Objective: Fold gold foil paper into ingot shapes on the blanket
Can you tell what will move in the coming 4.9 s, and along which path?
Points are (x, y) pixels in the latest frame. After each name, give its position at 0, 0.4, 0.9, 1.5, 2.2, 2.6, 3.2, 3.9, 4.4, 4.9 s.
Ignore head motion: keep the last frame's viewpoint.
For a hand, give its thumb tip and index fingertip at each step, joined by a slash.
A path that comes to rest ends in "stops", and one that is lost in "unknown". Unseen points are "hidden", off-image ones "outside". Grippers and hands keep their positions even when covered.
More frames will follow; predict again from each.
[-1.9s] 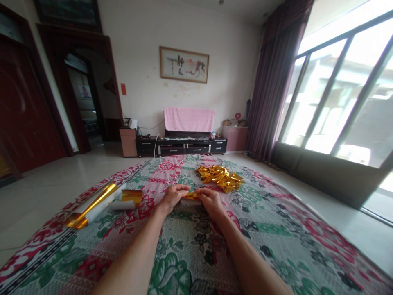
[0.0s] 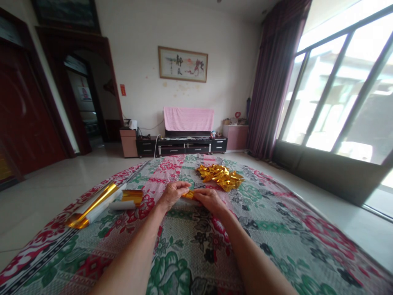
left hand: (189, 189)/(191, 186) (191, 191)/(193, 187) (189, 189)/(192, 186) (189, 190)/(192, 185) (192, 192)/(193, 192) (192, 192)/(192, 196) (192, 188)/(191, 192) (194, 190)/(193, 190) (195, 192)/(194, 188) (193, 190)/(196, 188)
right hand: (196, 195)/(196, 203) (194, 192)/(193, 201) (194, 193)/(193, 201) (194, 194)/(194, 202) (196, 191)/(194, 191) (196, 190)/(194, 196) (198, 192)/(194, 186) (197, 189)/(195, 192) (197, 190)/(195, 191) (197, 191)/(194, 188)

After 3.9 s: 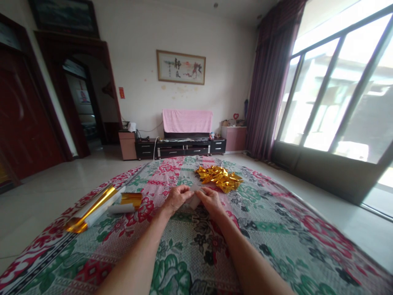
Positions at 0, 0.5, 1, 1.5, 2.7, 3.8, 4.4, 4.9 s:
small gold foil sheet: (193, 200) (194, 200) (194, 198) (195, 200) (194, 206) (196, 207) (198, 207) (196, 199)
left hand: (194, 192)/(192, 192) (194, 193)/(193, 190) (192, 192)/(195, 190) (193, 193)/(197, 189) (193, 195)/(192, 191) (192, 201)/(195, 199) (196, 204)/(196, 202) (193, 202)/(197, 201)
right hand: (196, 191)/(195, 194) (196, 192)/(194, 193) (196, 193)/(193, 190) (196, 191)/(195, 191) (194, 196)/(195, 198) (198, 198)/(199, 189) (202, 196)/(200, 188) (200, 199)/(195, 193)

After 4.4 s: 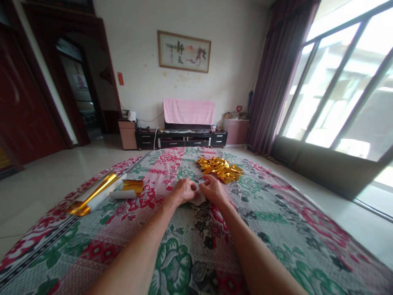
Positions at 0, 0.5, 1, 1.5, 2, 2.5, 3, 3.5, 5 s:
small gold foil sheet: (199, 196) (197, 188) (192, 195) (190, 197) (195, 199) stops
left hand: (197, 193)/(197, 191) (194, 191)/(198, 191) (190, 187)/(194, 184) (190, 188)/(191, 188) (193, 195)/(195, 194) (194, 196)/(196, 195) (192, 196)/(196, 194) (191, 196)/(196, 193) (193, 198)/(196, 199)
right hand: (204, 185)/(202, 178) (202, 189)/(197, 183) (198, 191)/(195, 189) (197, 193)/(193, 193) (197, 192)/(194, 190) (197, 195)/(196, 192) (195, 199)/(196, 191) (195, 201)/(195, 191) (198, 200)/(195, 191)

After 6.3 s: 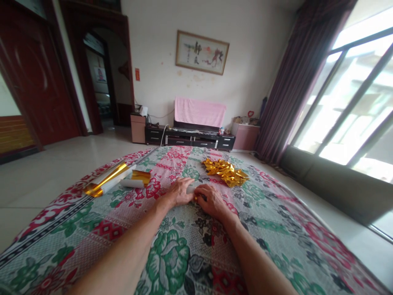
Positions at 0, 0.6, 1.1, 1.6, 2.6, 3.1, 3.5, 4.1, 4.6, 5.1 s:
left hand: (193, 193)/(196, 182) (188, 186)/(189, 187) (189, 186)/(192, 179) (188, 187)/(191, 186) (191, 189)/(195, 190) (192, 189)/(196, 191) (192, 190)/(195, 191) (190, 191)/(194, 195) (189, 190)/(194, 193) (186, 192)/(193, 196)

